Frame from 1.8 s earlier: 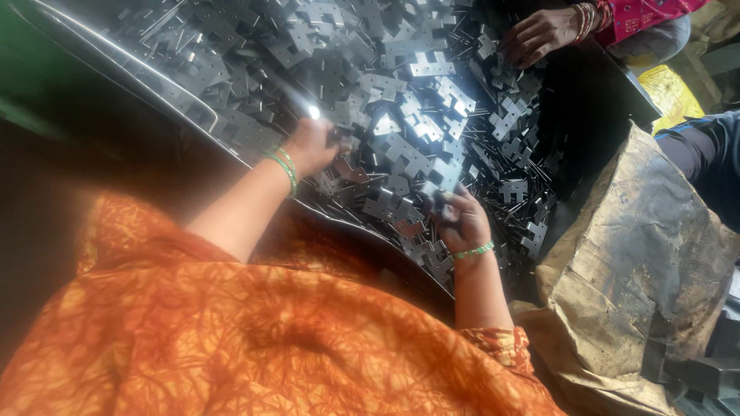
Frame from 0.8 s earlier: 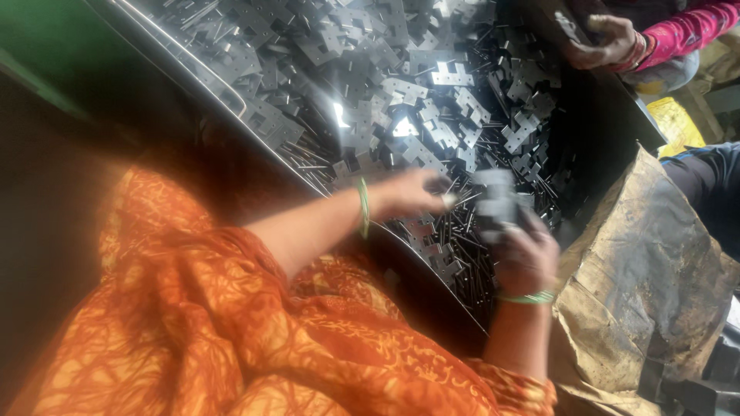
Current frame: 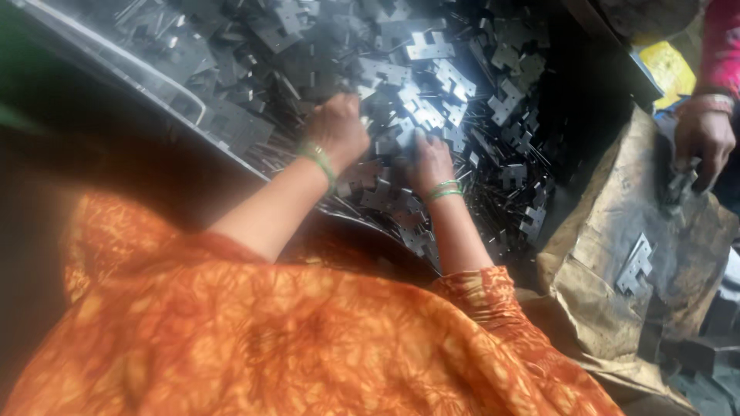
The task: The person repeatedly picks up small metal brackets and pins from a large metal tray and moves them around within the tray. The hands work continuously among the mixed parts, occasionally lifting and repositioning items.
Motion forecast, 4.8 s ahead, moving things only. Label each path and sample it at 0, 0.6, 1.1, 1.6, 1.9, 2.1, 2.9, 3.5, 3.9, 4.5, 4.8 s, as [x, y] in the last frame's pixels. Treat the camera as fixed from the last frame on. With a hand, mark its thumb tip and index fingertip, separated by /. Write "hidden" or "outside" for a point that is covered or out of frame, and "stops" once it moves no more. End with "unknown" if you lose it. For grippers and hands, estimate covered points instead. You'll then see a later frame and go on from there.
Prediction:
notched steel hinge plate: hidden [399, 128] [315, 113] [358, 187] [390, 181] [612, 208] [624, 260] stops
notched steel hinge plate: hidden [478, 191] [477, 163] [402, 185] [398, 199] [607, 216] [629, 265] stops
notched steel hinge plate: hidden hidden hidden hidden hidden hidden [286, 86] [330, 105] [309, 125] [367, 180] [417, 192]
notched steel hinge plate: hidden hidden hidden hidden hidden hidden [410, 213] [491, 204] [443, 177] [484, 207] [419, 208]
left hand: [355, 120]/[353, 111] [418, 138]/[406, 126] [336, 101]/[350, 103] [361, 161]/[374, 170] [400, 175]/[403, 167] [347, 137]/[332, 111] [318, 101]/[315, 89] [319, 118]/[322, 109] [308, 92]/[317, 86] [378, 168]/[394, 168] [401, 176]/[419, 193]
right hand: [408, 153]/[414, 131] [477, 203]/[482, 184] [462, 172]/[467, 156] [405, 208]/[407, 161] [406, 211]/[407, 184] [595, 217]/[607, 205] [419, 207]/[403, 184] [507, 188]/[508, 179] [438, 180]/[464, 141] [450, 199]/[455, 158] [396, 225]/[397, 184]

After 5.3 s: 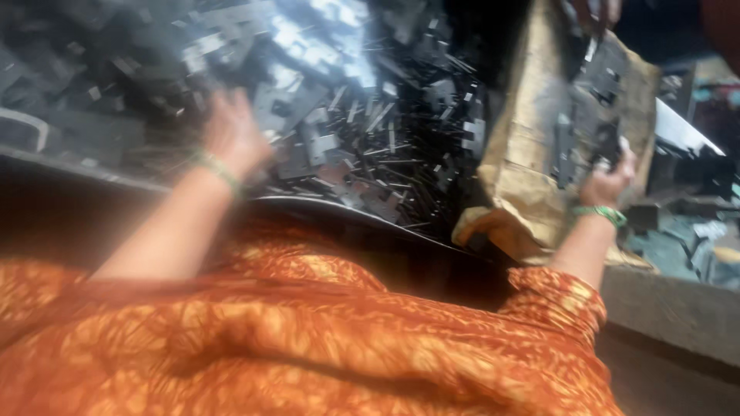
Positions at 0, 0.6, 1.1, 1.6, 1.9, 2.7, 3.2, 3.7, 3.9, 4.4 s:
notched steel hinge plate: [607, 144] [558, 155] [558, 155] [558, 155] hidden hidden hidden hidden hidden hidden
notched steel hinge plate: [607, 150] [556, 160] [556, 160] [556, 160] hidden hidden hidden hidden hidden hidden
notched steel hinge plate: hidden [61, 109] [257, 153] [244, 167] [313, 148] [531, 113] [525, 132] stops
notched steel hinge plate: hidden [322, 183] [374, 163] [258, 157] [322, 156] [535, 118] [529, 135] stops
notched steel hinge plate: hidden hidden hidden hidden hidden [70, 83] [249, 107] [223, 94] [137, 113] [245, 166]
notched steel hinge plate: hidden hidden hidden hidden hidden hidden hidden [381, 125] [389, 134] [260, 182]
left hand: [263, 145]/[234, 97] [156, 98]/[143, 101] [256, 142]/[253, 131] [243, 129]/[273, 128] [250, 128]/[243, 117] [152, 65]/[137, 53] [273, 115]/[249, 107] [244, 101]/[246, 91] [173, 84]/[189, 73] [262, 140]/[289, 145]
right hand: [608, 152]/[626, 128] [336, 183]/[332, 172] [410, 149]/[410, 129] [304, 188]/[295, 151] [352, 153]/[336, 124] [520, 120]/[532, 101] [328, 120]/[310, 112] [406, 144]/[410, 122] [392, 146]/[387, 117] [290, 182]/[271, 172]

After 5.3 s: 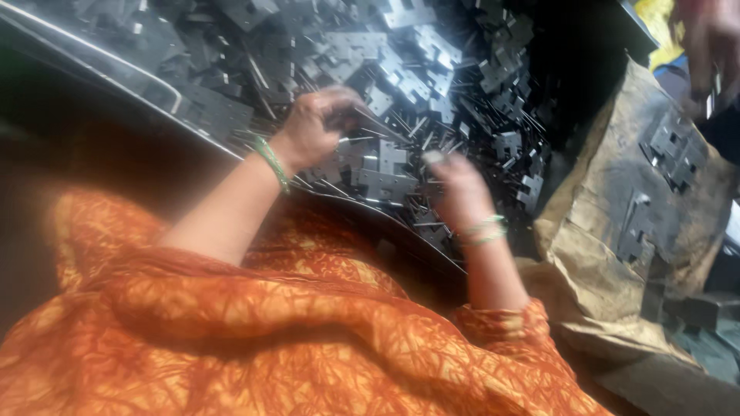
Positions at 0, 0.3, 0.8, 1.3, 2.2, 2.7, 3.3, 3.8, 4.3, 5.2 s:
notched steel hinge plate: [345, 116] [257, 75] [294, 115] [323, 146] [620, 202] [620, 231] stops
notched steel hinge plate: hidden [386, 164] [458, 187] [398, 152] [619, 209] [615, 247] [615, 247] [615, 247] [615, 247] hidden
notched steel hinge plate: hidden hidden hidden hidden hidden [273, 79] [258, 81] [319, 165] [428, 135] [686, 244]
notched steel hinge plate: hidden hidden hidden hidden hidden hidden [347, 146] [344, 160] [428, 157] [683, 249]
left hand: [348, 117]/[362, 105] [265, 53]/[269, 48] [334, 123]/[330, 112] [334, 128]/[345, 121] [303, 97]/[297, 70] [342, 119]/[303, 79] [269, 72]/[264, 59] [327, 111]/[345, 123] [219, 102]/[242, 78] [316, 81]/[301, 43]
right hand: [441, 193]/[430, 164] [401, 193]/[394, 185] [460, 181]/[465, 169] [411, 164]/[411, 136] [593, 215]/[626, 199] [407, 180]/[395, 161] [372, 144]/[349, 127] [367, 177]/[365, 150] [451, 161]/[442, 140] [682, 253]/[692, 246]

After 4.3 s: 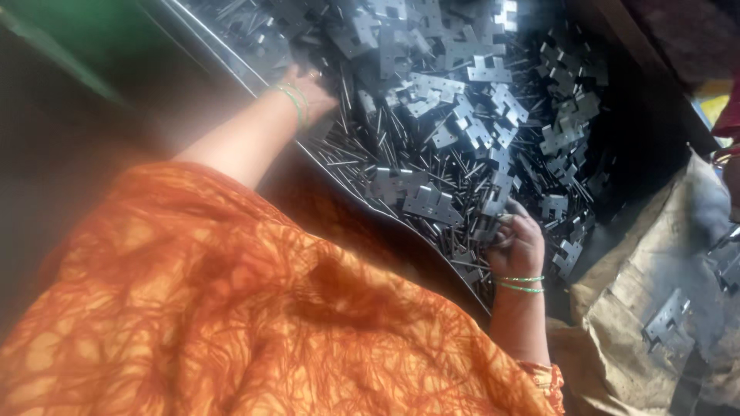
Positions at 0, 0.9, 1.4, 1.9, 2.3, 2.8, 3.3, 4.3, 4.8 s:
notched steel hinge plate: [499, 191] outside [711, 371] [711, 371] [711, 371] [711, 371] hidden hidden hidden
notched steel hinge plate: [495, 210] outside [706, 375] [706, 375] [706, 375] [706, 375] hidden hidden hidden
notched steel hinge plate: hidden [409, 110] [398, 114] [457, 181] [447, 192] [433, 209] [652, 282] [704, 353] hidden
notched steel hinge plate: [431, 202] [432, 205] [432, 207] [504, 233] [533, 249] [441, 222] [637, 294] [722, 376] hidden
notched steel hinge plate: hidden hidden hidden hidden hidden hidden hidden [474, 250] [534, 228]
left hand: [315, 121]/[339, 106] [403, 122]/[400, 89] [394, 72]/[398, 78] [442, 178]/[447, 175] [444, 195]/[440, 195] [421, 178]/[439, 190] [389, 182]/[408, 180] [405, 146]/[403, 136] [419, 130]/[426, 131]
right hand: [510, 220]/[505, 199] outside [453, 229]/[447, 195] [515, 246]/[524, 223] [545, 253]/[545, 239] [459, 231]/[471, 206] [617, 305]/[640, 287] [463, 247]/[465, 234] [529, 233]/[535, 218]

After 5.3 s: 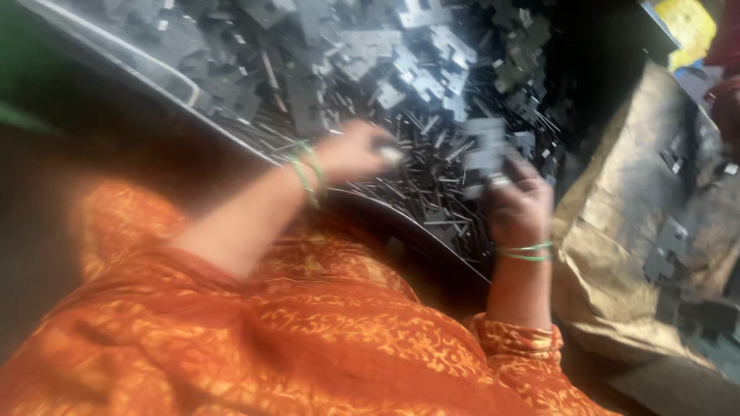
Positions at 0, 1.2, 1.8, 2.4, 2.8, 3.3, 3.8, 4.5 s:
notched steel hinge plate: [486, 144] [646, 218] hidden hidden hidden hidden hidden hidden
notched steel hinge plate: [483, 171] [651, 235] hidden hidden hidden hidden hidden hidden
notched steel hinge plate: hidden [329, 141] [277, 103] [520, 148] [648, 213] [643, 241] stops
notched steel hinge plate: [357, 156] [357, 156] [449, 149] [526, 160] [650, 222] [649, 250] stops
notched steel hinge plate: hidden hidden hidden hidden hidden [255, 55] [297, 91] [327, 116]
notched steel hinge plate: hidden hidden hidden hidden [347, 154] [340, 160] [433, 159] [408, 136]
left hand: [395, 162]/[394, 147] [317, 143]/[323, 134] [302, 107]/[303, 90] [327, 154]/[312, 108] [310, 104]/[312, 101] [270, 81]/[272, 21] [323, 123]/[328, 83] [345, 114]/[355, 105]
right hand: [491, 181]/[498, 149] [393, 149]/[392, 131] [456, 149]/[455, 144] [534, 183]/[537, 157] [622, 221]/[638, 198] [376, 170]/[356, 140] [448, 175]/[451, 153] [408, 163]/[417, 128]

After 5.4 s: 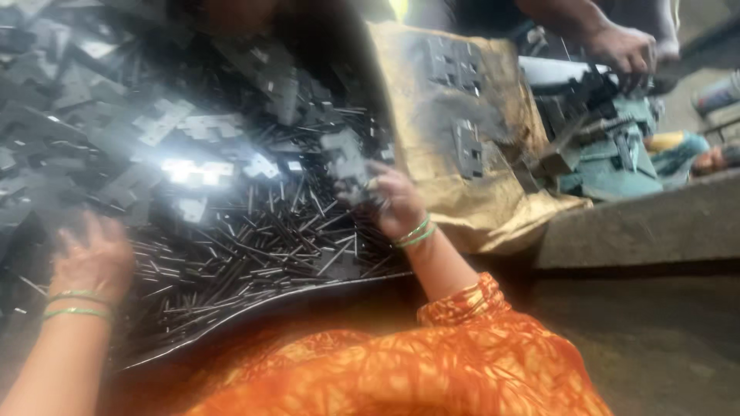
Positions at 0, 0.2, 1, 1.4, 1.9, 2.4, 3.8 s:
notched steel hinge plate: [347, 159] [377, 168] [431, 141] [454, 155] hidden hidden hidden
notched steel hinge plate: [353, 176] [384, 183] [437, 145] [459, 157] hidden hidden hidden
notched steel hinge plate: hidden hidden hidden hidden [73, 314] [203, 288] [222, 296]
notched steel hinge plate: hidden hidden hidden hidden [296, 228] [300, 196] [253, 258]
left hand: [120, 251]/[115, 221] [135, 275]/[132, 249] [164, 278]/[163, 266] [159, 298]/[162, 269] [40, 307]/[40, 302] [196, 269]/[191, 244] [175, 277]/[211, 261]
right hand: [370, 185]/[357, 174] [397, 194]/[377, 164] [425, 164]/[424, 148] [329, 258]/[312, 251] [307, 229]/[308, 211] [313, 213]/[312, 188] [257, 278]/[242, 254]

